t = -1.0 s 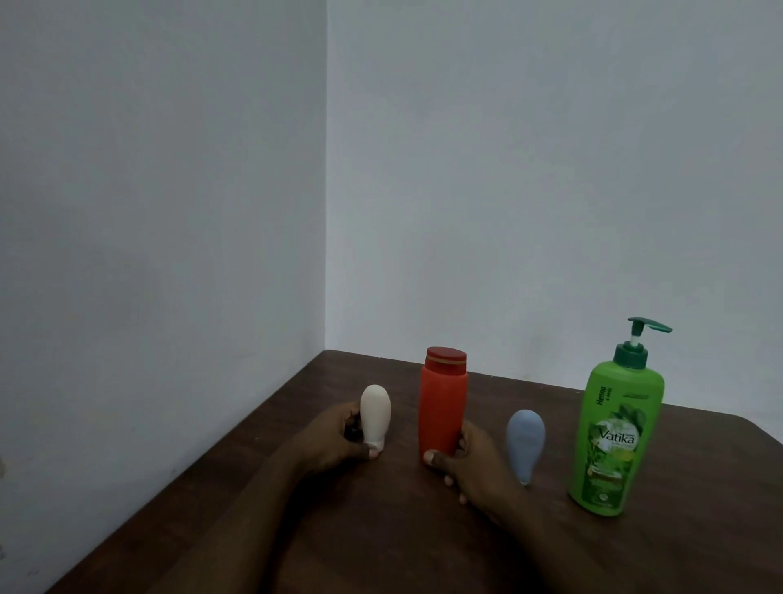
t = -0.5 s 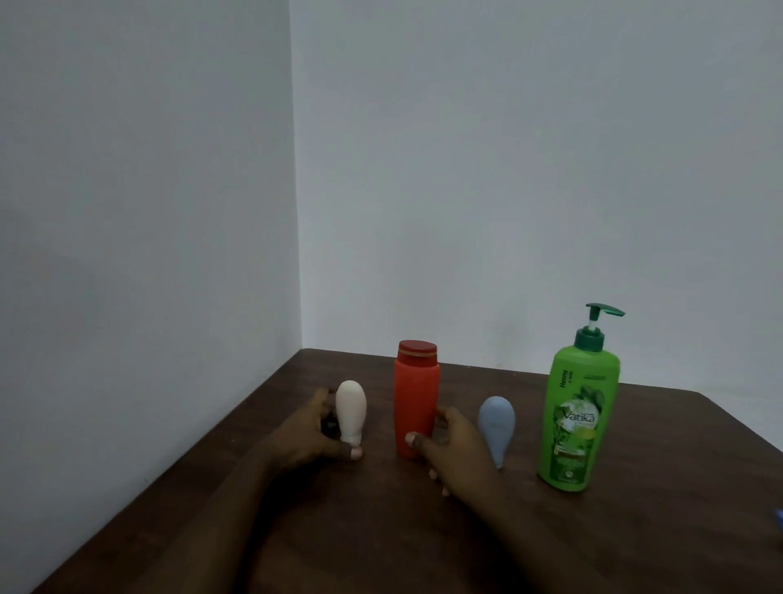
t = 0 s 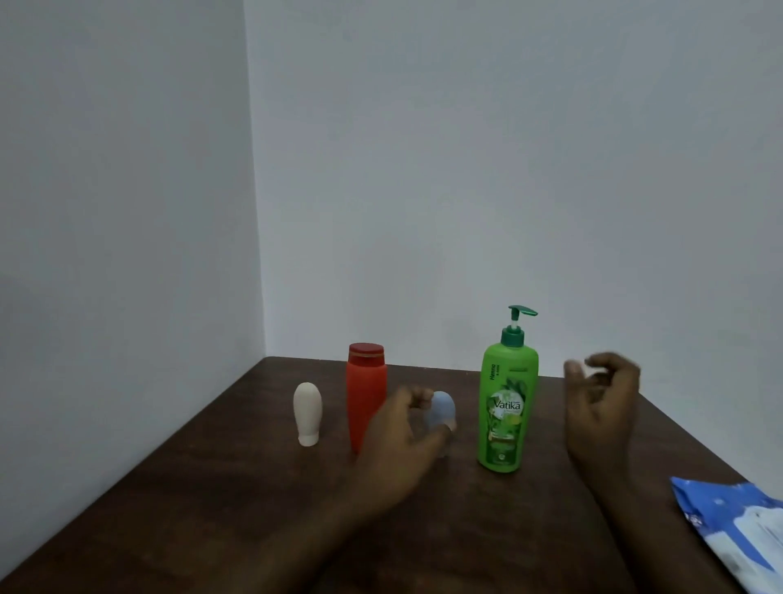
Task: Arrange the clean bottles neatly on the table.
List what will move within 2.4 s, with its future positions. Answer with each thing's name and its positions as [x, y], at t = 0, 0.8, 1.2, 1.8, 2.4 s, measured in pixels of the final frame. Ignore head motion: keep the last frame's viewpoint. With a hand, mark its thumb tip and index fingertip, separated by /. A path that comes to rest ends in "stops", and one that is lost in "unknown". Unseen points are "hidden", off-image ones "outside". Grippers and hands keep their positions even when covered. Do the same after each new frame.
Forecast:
left hand: [448, 421]/[436, 396] [445, 449]/[431, 423] stops
right hand: [573, 365]/[590, 357] [498, 465]/[495, 427] stops

